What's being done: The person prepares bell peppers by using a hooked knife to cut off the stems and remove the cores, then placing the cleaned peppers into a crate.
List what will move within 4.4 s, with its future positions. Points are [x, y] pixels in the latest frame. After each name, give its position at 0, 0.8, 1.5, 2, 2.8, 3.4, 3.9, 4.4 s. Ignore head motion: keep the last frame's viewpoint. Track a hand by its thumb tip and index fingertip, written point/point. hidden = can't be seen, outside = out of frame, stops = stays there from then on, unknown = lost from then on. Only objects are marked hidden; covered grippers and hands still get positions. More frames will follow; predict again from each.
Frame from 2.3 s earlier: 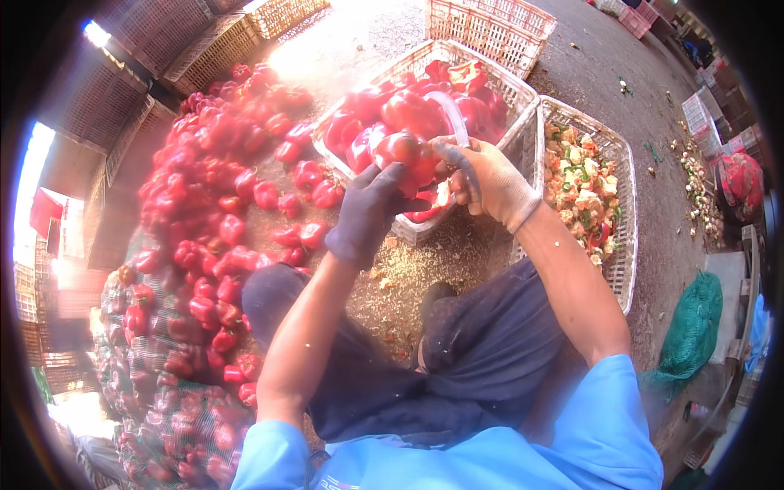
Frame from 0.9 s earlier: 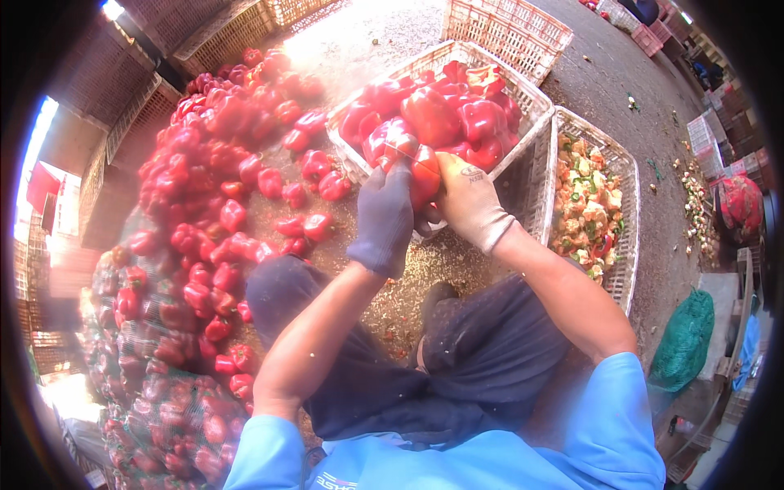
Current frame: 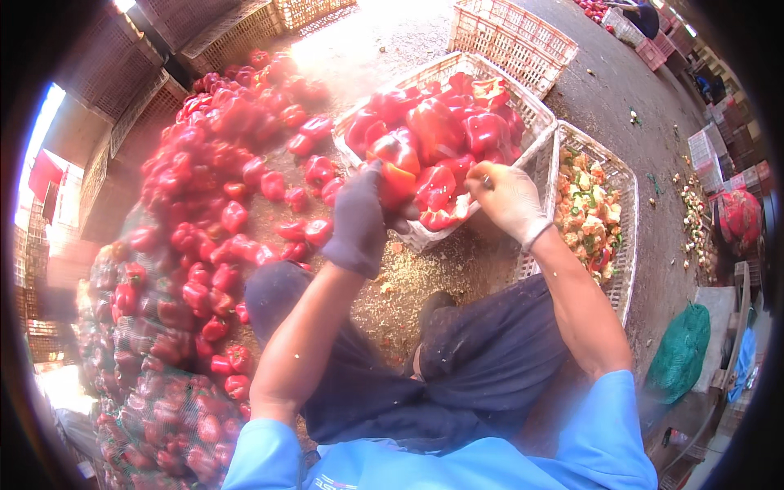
hooked knife: [483, 181] [555, 114] [595, 122] [564, 149] [533, 109] [424, 206] [430, 225] [298, 171]
red bell pepper: [394, 168] [409, 169] [433, 65] hidden hidden hidden hidden hidden
red bell pepper with green stem: hidden hidden hidden hidden hidden [201, 293] [202, 290] [247, 213]
left hand: [372, 161]/[397, 162] [417, 179]/[419, 186] [451, 65]/[439, 69] [362, 119]/[362, 122] [273, 328]/[261, 321] [212, 307]/[187, 285] [206, 287]/[193, 284] [215, 206]/[242, 184]
right hand: [461, 188]/[467, 176] [526, 133]/[520, 132] [566, 120]/[550, 117] [542, 159]/[535, 164] [524, 129]/[520, 132] [417, 231]/[423, 231] [421, 250]/[424, 252] [272, 214]/[278, 173]

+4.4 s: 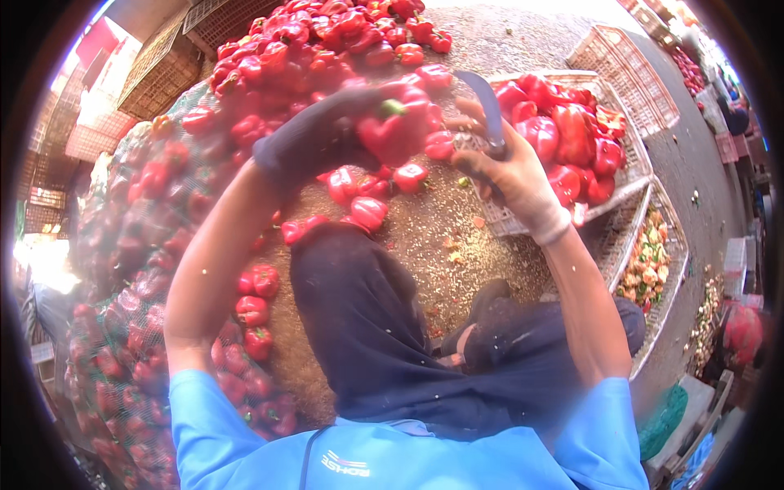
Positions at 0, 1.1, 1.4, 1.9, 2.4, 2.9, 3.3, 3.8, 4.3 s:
hooked knife: [489, 113] [538, 182] [503, 170] [536, 197] [571, 177] [598, 181] [629, 194] [607, 189] [608, 192]
red bell pepper with green stem: [398, 125] [495, 170] [488, 165] [478, 153] [518, 219] [543, 224] [533, 192] [538, 232] [529, 207]
left hand: [373, 98]/[401, 92] [506, 175]/[482, 148] [505, 175]/[466, 138] [473, 137]/[464, 145] [522, 206]/[517, 193] [543, 250]/[546, 194] [539, 222]/[522, 159] [521, 246]/[550, 205] [528, 230]/[527, 169]
right hand: [448, 141]/[450, 102] [527, 211]/[535, 171] [500, 208]/[510, 173] [513, 217]/[519, 200] [544, 206]/[530, 175] [587, 205]/[556, 176] [601, 201]/[587, 202] [583, 189]/[565, 200] [575, 213]/[562, 226]

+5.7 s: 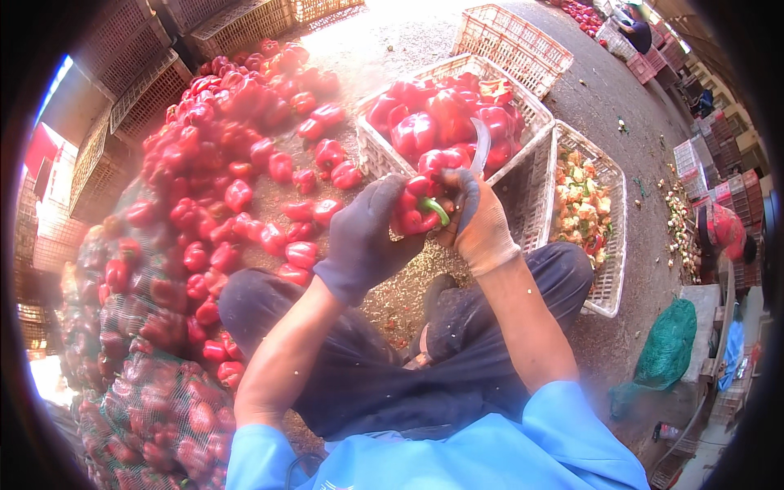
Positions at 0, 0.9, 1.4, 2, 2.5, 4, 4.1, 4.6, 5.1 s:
hooked knife: [481, 149] [472, 194] [514, 133] [431, 154] [419, 153] [430, 203] [433, 202] [458, 186] [546, 159]
red bell pepper with green stem: [419, 206] [442, 244] [467, 271] [450, 281] [449, 268] [423, 238] [423, 235] [420, 226] [423, 202]
left hand: [419, 223]/[408, 180] [437, 266]/[433, 217] [463, 292]/[469, 234] [459, 289]/[444, 268] [453, 278]/[443, 255] [430, 254]/[418, 224] [428, 249]/[417, 223] [433, 251]/[423, 221] [436, 223]/[406, 184]
right hand: [450, 169]/[438, 173] [458, 221]/[454, 205] [494, 150]/[497, 150] [417, 160]/[423, 153] [419, 159]/[421, 154] [417, 237]/[413, 231] [418, 240]/[414, 229] [438, 233]/[434, 225] [521, 191]/[506, 188]

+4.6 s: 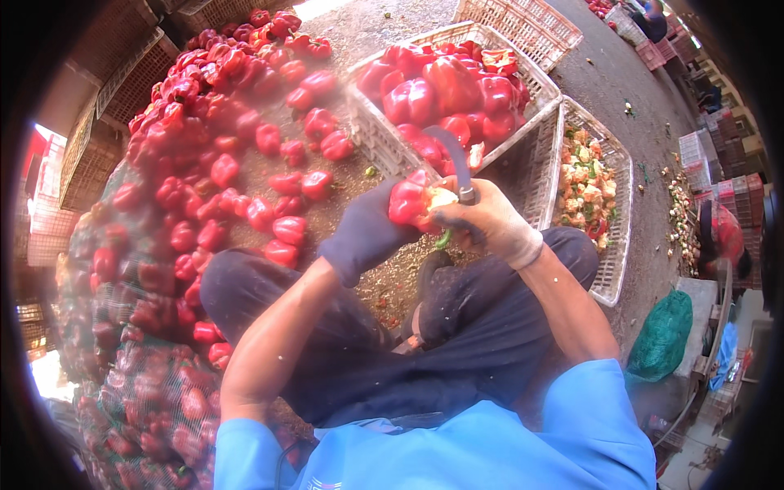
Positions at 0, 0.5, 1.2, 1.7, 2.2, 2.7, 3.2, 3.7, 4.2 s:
hooked knife: [457, 160] [557, 137] [632, 183] [617, 200] [604, 225] [609, 266] [602, 250] hidden hidden
red bell pepper with green stem: [414, 203] [418, 177] [470, 144] hidden hidden hidden hidden hidden hidden
left hand: [428, 231]/[418, 198] [432, 200]/[400, 157] [483, 133]/[462, 95] [466, 138]/[460, 106] [465, 78]/[440, 52] [493, 91]/[477, 68] [473, 79]/[462, 70] [182, 306]/[167, 302] [122, 367]/[111, 368]
right hand: [433, 213]/[429, 203] [528, 170]/[510, 165] [617, 196]/[605, 196] [604, 207]/[592, 205] [591, 230]/[592, 228] [591, 264]/[591, 263] [581, 247]/[582, 243] [580, 228]/[577, 228] [593, 226]/[590, 224]

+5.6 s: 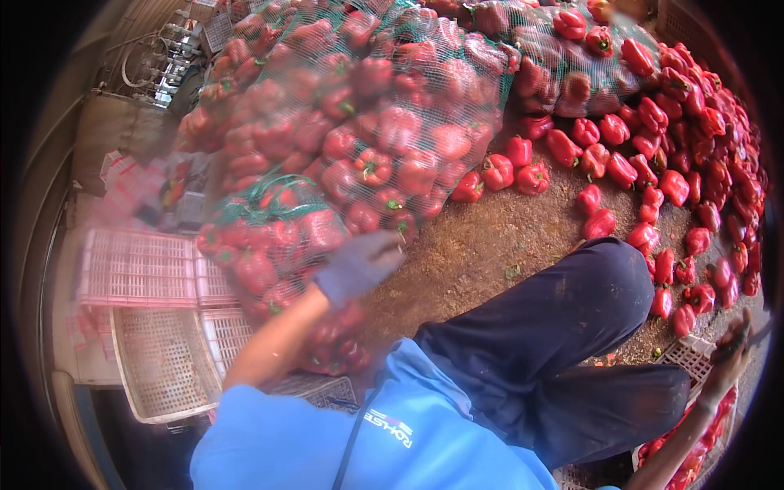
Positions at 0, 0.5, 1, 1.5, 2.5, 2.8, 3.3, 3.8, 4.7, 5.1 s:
hooked knife: [755, 337] hidden [757, 288] [737, 258] [662, 188] [582, 171] [325, 189] [292, 214] [302, 256] [285, 225]
green mesh sack of peppers: [282, 263] [282, 263] [282, 263] [282, 263] [282, 263] [301, 281] [289, 272] [277, 267] [267, 262] [268, 266]
left hand: [398, 254]/[396, 239] [467, 304]/[469, 314] [456, 306]/[454, 312] [447, 368]/[445, 371] [271, 255]/[265, 241] [288, 221]/[280, 212] [284, 257]/[278, 255] [277, 274]/[272, 269] [284, 326]/[271, 327] [288, 325]/[272, 323]
right hand: [744, 329]/[747, 311] [736, 343]/[738, 328] [737, 284]/[750, 272] [689, 194]/[681, 200] [663, 229]/[664, 218] [590, 205]/[594, 186] [336, 204]/[345, 193] [316, 218]/[319, 208] [318, 265]/[316, 249] [301, 235]/[314, 225]

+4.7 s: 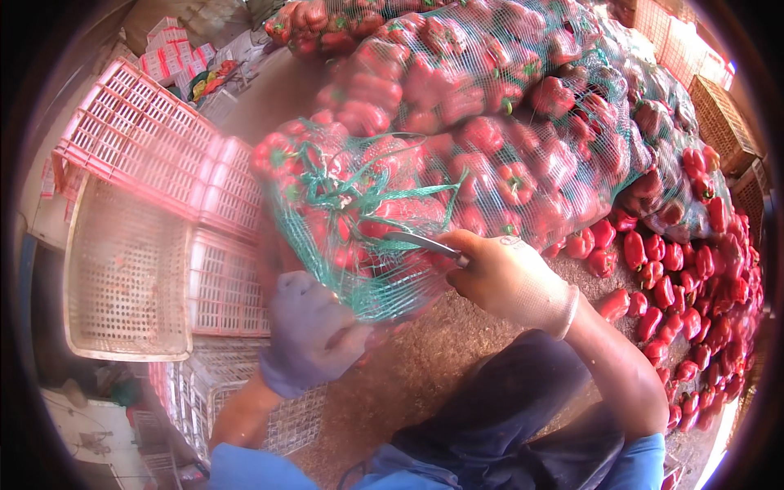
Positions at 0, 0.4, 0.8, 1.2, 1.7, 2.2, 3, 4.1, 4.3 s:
hooked knife: [426, 244] [397, 188] [395, 198] [385, 209] [485, 192] [346, 174] [394, 89] [351, 258] [432, 127]
green mesh sack of peppers: [355, 223] [352, 229] [347, 234] [349, 235] [356, 243] [336, 242] [351, 267] [335, 249] [328, 248]
left hand: [364, 326]/[348, 323] [365, 324]/[350, 316] [361, 329]/[345, 324] [379, 338]/[363, 332] [360, 354]/[348, 342] unknown
right hand: [450, 268]/[447, 245] [414, 212]/[433, 208] [423, 224]/[434, 227] [412, 244]/[419, 249] [498, 267]/[482, 241] [334, 216]/[360, 197] [385, 122]/[375, 139] [369, 277]/[370, 254] [396, 191]/[400, 180]

